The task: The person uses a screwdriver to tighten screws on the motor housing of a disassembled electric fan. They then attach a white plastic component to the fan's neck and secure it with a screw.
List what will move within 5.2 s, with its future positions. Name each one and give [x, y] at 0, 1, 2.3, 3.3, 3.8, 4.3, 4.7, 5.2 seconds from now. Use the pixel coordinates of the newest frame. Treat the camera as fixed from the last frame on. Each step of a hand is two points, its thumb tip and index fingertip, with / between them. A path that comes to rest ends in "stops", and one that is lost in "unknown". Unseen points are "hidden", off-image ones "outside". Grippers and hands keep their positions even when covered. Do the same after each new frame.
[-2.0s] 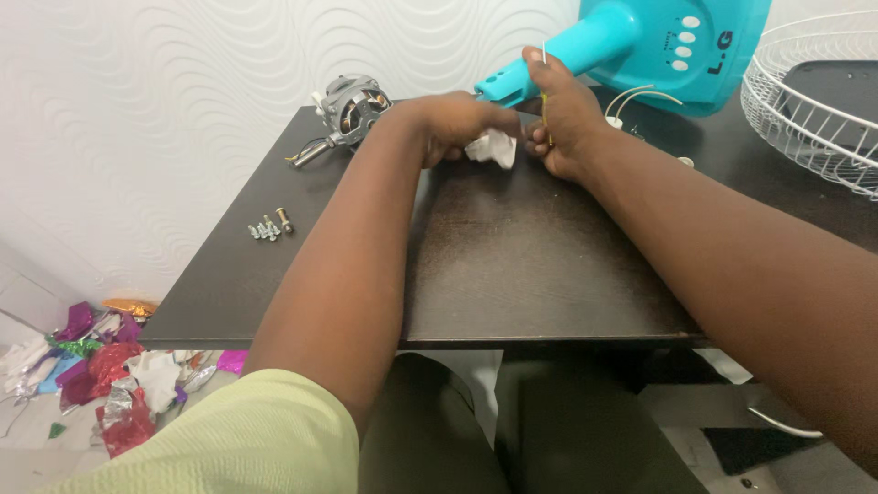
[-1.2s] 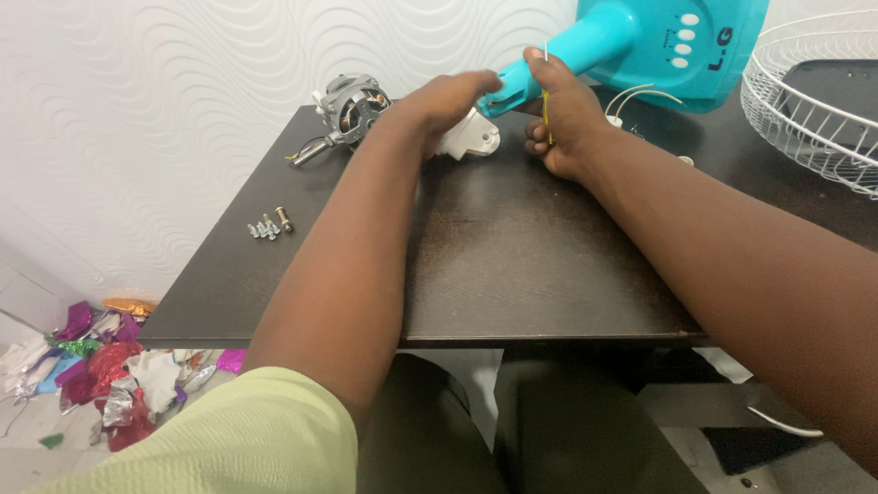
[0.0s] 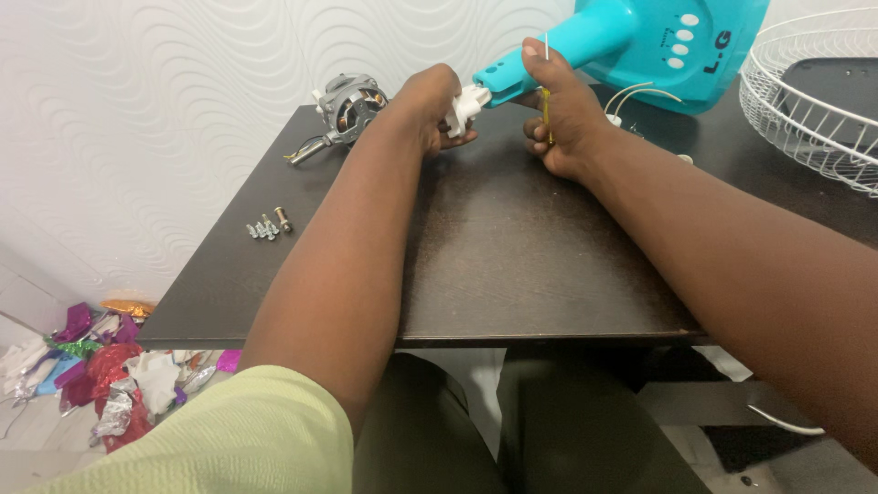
teal fan base with neck: [626, 34] [620, 33] [618, 21] [610, 14] stops
yellow screwdriver: [546, 95] [546, 93] [544, 76] [548, 72] [560, 75] [559, 77] [554, 79] [548, 79]
left hand: [454, 90]/[464, 100] [456, 80]/[476, 85] [466, 50]/[476, 57] [480, 50]/[475, 40] [485, 53]/[472, 45] [481, 59]/[480, 43] [480, 67]/[480, 49] [450, 62]/[460, 53]
right hand: [531, 49]/[526, 43] [527, 40]/[522, 44] [509, 69]/[526, 30] [507, 73]/[536, 51] [521, 69]/[544, 60] [519, 67]/[524, 67] [514, 67]/[520, 71] [506, 66]/[525, 67]

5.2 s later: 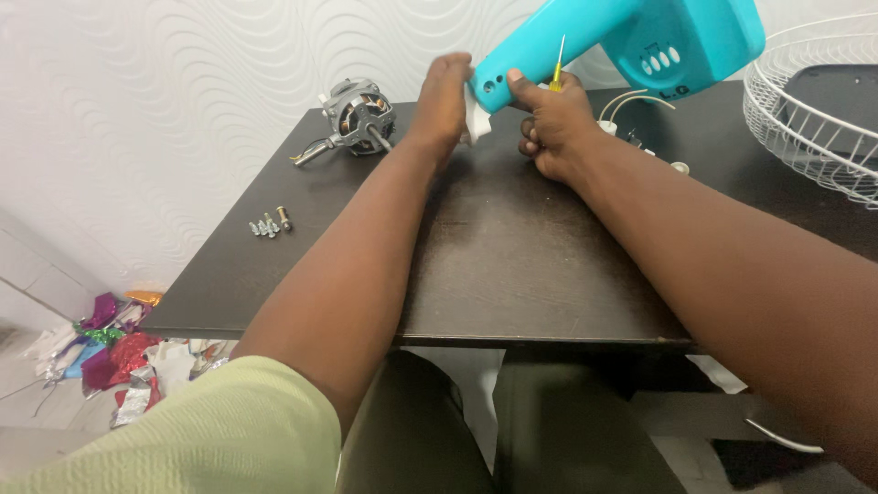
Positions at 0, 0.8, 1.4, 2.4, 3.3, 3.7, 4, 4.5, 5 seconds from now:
yellow screwdriver: [556, 84] [554, 85] [547, 87] [541, 88] stops
left hand: [458, 68]/[469, 59] [460, 88]/[466, 91] [459, 87]/[467, 90] [460, 79]/[464, 83] [459, 87]/[452, 84] [449, 95]/[446, 70] [408, 119]/[407, 100] [346, 188]/[345, 169] [302, 208]/[264, 211]
right hand: [513, 72]/[532, 73] [509, 73]/[533, 75] [502, 75]/[510, 83] [500, 71]/[516, 82] [498, 77]/[513, 86] [499, 77]/[517, 88] [499, 76]/[518, 86] [497, 76]/[513, 87] [495, 78]/[512, 89]

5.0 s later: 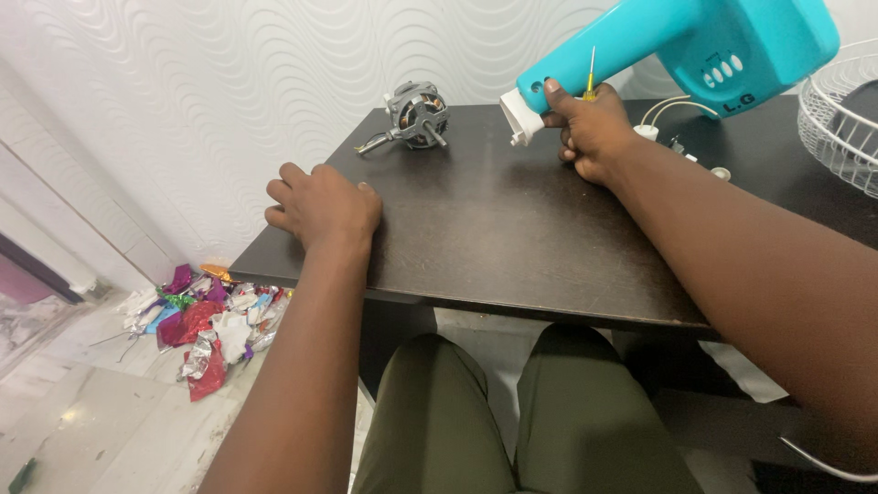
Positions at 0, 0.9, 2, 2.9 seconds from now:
teal fan base with neck: [680, 26] [685, 30] [661, 52] [650, 57]
white plastic neck joint: [520, 117] [525, 118] [520, 143] [519, 145]
yellow screwdriver: [589, 93] [592, 94] [588, 101] [580, 139]
left hand: [362, 190]/[330, 191] [492, 75]/[495, 73] [506, 92]/[507, 95] [507, 91]/[507, 96]
right hand: [548, 81]/[564, 93] [549, 82]/[567, 93] [539, 103]/[549, 117] [574, 108]/[585, 110]

